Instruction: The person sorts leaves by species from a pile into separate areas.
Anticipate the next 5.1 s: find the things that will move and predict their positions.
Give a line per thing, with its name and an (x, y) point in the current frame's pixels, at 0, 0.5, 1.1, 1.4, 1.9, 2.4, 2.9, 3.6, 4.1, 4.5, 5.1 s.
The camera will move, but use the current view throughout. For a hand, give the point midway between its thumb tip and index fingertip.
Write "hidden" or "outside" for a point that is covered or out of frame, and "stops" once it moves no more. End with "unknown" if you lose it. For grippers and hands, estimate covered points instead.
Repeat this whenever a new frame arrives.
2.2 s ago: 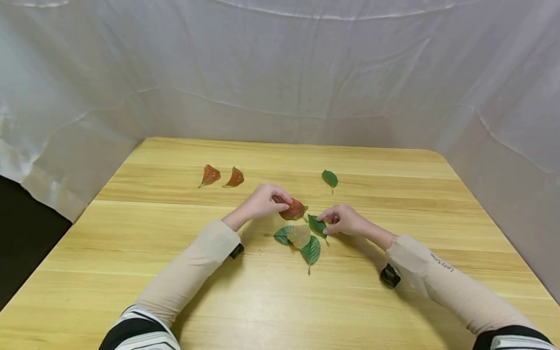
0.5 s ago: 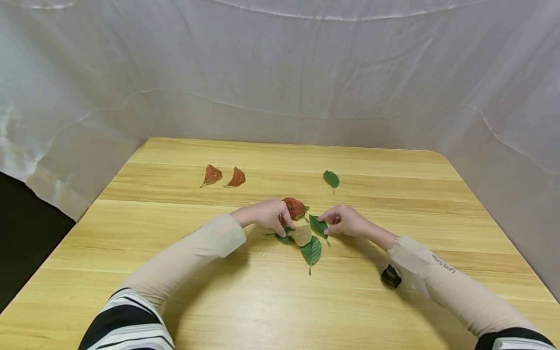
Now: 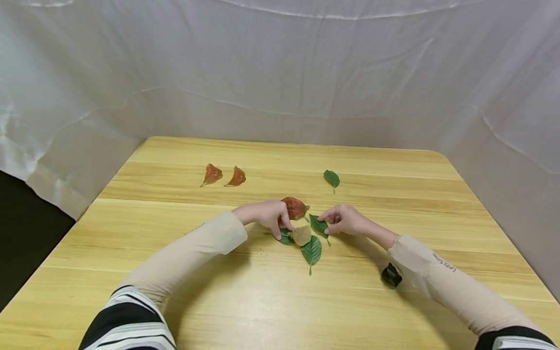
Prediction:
dark green oval leaf: (318, 227) (318, 227) (318, 227) (319, 227) (319, 224) (324, 218) (331, 211) (345, 200) (350, 192) (352, 185) (353, 181)
right hand: (323, 226) (323, 224) (318, 222) (318, 223) (323, 225) (328, 218) (337, 211) (351, 198) (356, 190) (358, 184) (359, 180)

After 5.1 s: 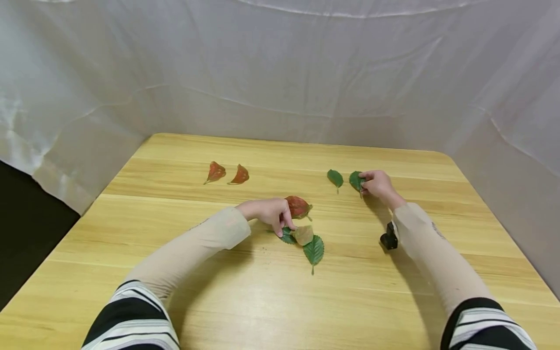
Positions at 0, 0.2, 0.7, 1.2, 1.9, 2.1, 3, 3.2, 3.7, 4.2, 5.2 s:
left hand: (290, 234) (290, 234) (290, 234) (290, 234) (290, 233) (290, 234) (290, 234) (289, 234) (289, 234) (290, 233) (290, 222)
right hand: (363, 180) (362, 179) (361, 179) (365, 179) (355, 186) (352, 189) (334, 211) (329, 216) (320, 231) (316, 240) (316, 243)

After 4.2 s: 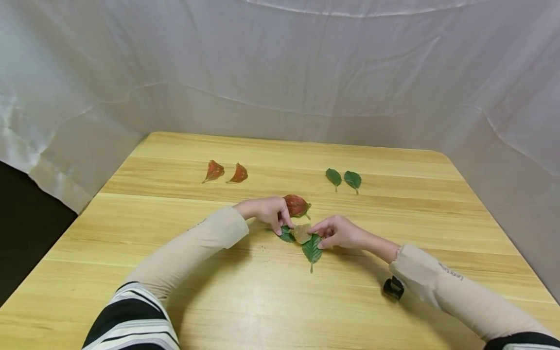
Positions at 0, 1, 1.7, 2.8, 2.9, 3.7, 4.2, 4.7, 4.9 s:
red leaf: (297, 204) (297, 204) (297, 204) (296, 206) (296, 206) (296, 203) (294, 191) (290, 181) (287, 178)
left hand: (289, 232) (289, 220) (292, 199) (295, 201) (296, 202) (295, 201) (294, 190) (290, 178) (285, 176)

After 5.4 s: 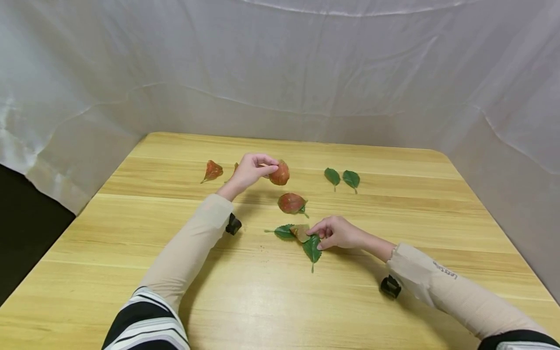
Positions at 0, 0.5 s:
red leaf: (279, 173) (272, 162)

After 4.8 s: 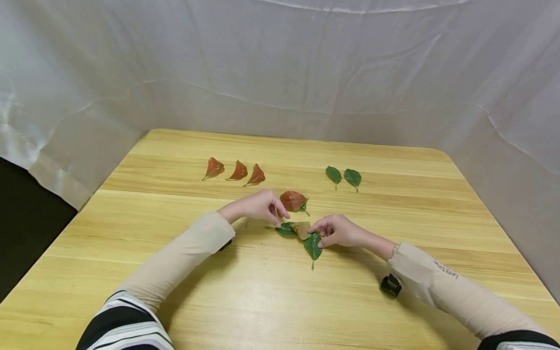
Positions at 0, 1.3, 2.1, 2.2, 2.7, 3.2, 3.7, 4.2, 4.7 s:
large veined green leaf: (312, 246) (316, 243) (322, 241) (324, 240) (326, 239) (334, 235) (335, 239) (340, 224) (343, 211)
right hand: (315, 239) (319, 241) (324, 235) (324, 235) (326, 238) (335, 239) (341, 236) (343, 217) (345, 207)

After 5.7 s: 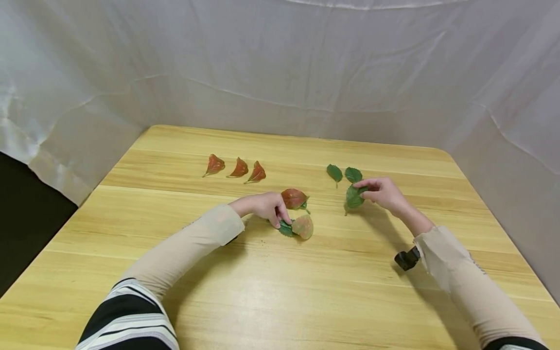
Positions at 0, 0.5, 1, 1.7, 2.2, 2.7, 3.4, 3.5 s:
large veined green leaf: (355, 196) (362, 187) (374, 177) (374, 172) (373, 176) stops
right hand: (360, 191) (367, 184) (376, 175) (380, 173) (380, 178) (379, 177) (379, 171) (375, 172)

